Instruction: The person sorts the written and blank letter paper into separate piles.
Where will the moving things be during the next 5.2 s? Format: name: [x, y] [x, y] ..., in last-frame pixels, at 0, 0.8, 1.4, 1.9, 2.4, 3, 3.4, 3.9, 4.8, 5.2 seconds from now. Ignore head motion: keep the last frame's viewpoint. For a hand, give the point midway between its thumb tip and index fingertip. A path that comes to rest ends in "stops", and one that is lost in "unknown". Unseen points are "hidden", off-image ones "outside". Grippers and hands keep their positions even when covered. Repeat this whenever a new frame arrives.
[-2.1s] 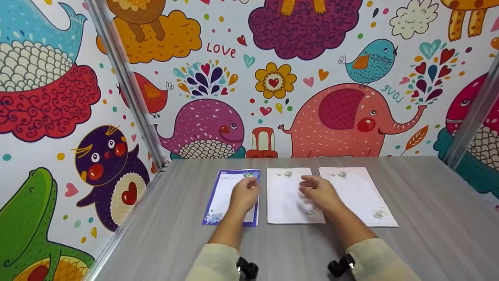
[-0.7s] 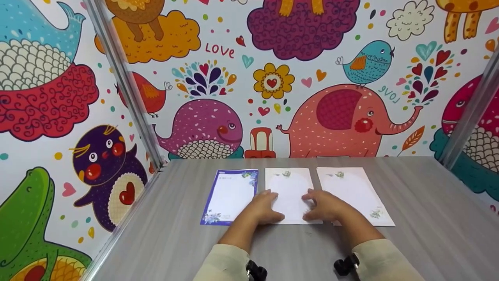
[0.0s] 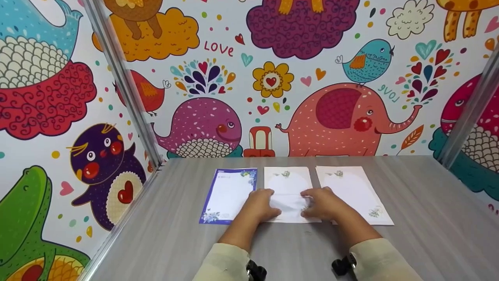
blank white floral letter sheet: [290, 193] [290, 191] [291, 183] [319, 183] [348, 189] [350, 193] stops
left hand: [278, 206] [265, 194] [267, 192] [292, 193] [321, 195] [326, 199] [327, 202] [323, 195] [267, 181] [274, 191]
right hand: [301, 209] [313, 190] [316, 185] [346, 184] [376, 190] [378, 192] [381, 192] [369, 184] [311, 176] [301, 190]

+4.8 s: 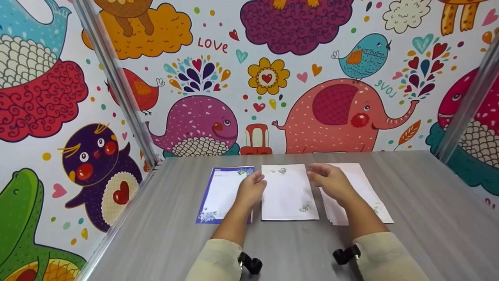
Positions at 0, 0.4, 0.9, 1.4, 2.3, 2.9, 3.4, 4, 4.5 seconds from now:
blank white floral letter sheet: [287, 191] [287, 191] [287, 191] [287, 191] [287, 190] [287, 193] [288, 186] [291, 182] [305, 178]
left hand: [264, 179] [271, 189] [273, 195] [275, 206] [273, 203] [274, 200] [262, 188] [266, 186] [278, 187]
right hand: [308, 173] [298, 187] [299, 201] [300, 210] [300, 207] [297, 199] [311, 182] [315, 179] [330, 178]

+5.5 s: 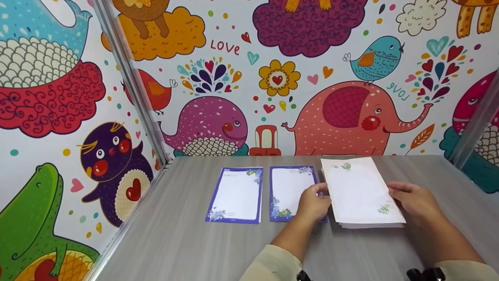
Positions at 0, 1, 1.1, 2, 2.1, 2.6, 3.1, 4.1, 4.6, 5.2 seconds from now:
blank white floral letter sheet: [359, 190] [375, 193] stops
blank purple-bordered letter sheet: [295, 191] [295, 191] [295, 191] [295, 191] [295, 191] [295, 191] [307, 193] [301, 193] stops
left hand: [329, 195] [337, 204] [334, 201] [272, 182] [271, 183] [273, 189] [285, 202] [283, 204] [281, 199] [273, 196]
right hand: [388, 190] [387, 194] [386, 191] [326, 180] [322, 180] [317, 191] [308, 209] [310, 211] [310, 202] [320, 196]

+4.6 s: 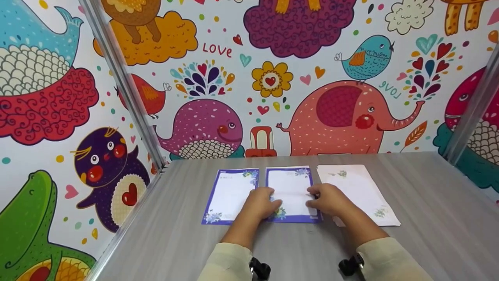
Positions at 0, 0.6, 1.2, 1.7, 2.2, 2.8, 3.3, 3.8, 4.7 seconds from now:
blank purple-bordered letter sheet: [292, 194] [292, 195] [292, 197] [298, 189] [325, 187] [353, 192] [355, 196] stops
left hand: [277, 199] [269, 197] [267, 197] [273, 189] [299, 190] [326, 197] [330, 202] [320, 194] [269, 184]
right hand: [306, 202] [316, 196] [316, 201] [323, 190] [351, 187] [380, 191] [384, 194] unknown

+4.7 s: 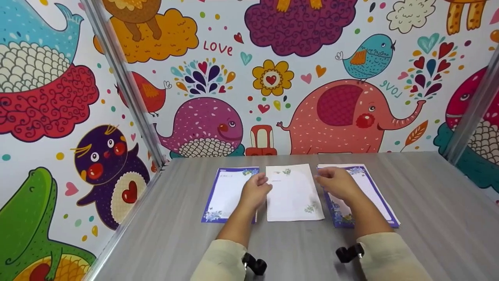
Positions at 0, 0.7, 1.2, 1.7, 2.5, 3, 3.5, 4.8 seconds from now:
written white floral letter sheet: [292, 192] [292, 192] [290, 193] [290, 192] [291, 191] [288, 191] [289, 185] [233, 192]
left hand: [269, 182] [275, 194] [282, 207] [281, 207] [279, 206] [275, 200] [265, 188] [207, 194]
right hand: [315, 179] [306, 194] [304, 211] [304, 210] [303, 209] [305, 203] [314, 189] [256, 198]

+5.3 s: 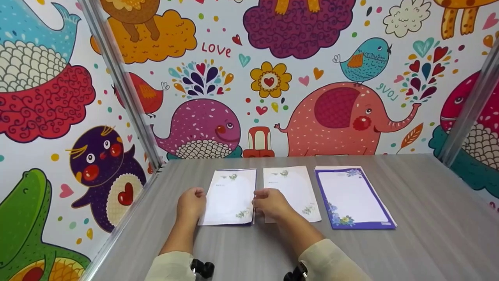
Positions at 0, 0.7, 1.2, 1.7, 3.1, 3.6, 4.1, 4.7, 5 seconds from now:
written white floral letter sheet: [292, 193] [292, 193] [292, 193] [292, 193] [292, 194] [294, 195] [293, 195] [285, 186] [273, 186]
left hand: [202, 196] [229, 185] [263, 184] [266, 192] [281, 210] [278, 208] [268, 194] [256, 188] [243, 187]
right hand: [253, 202] [276, 192] [311, 187] [313, 193] [304, 214] [305, 213] [313, 198] [307, 193] [294, 192]

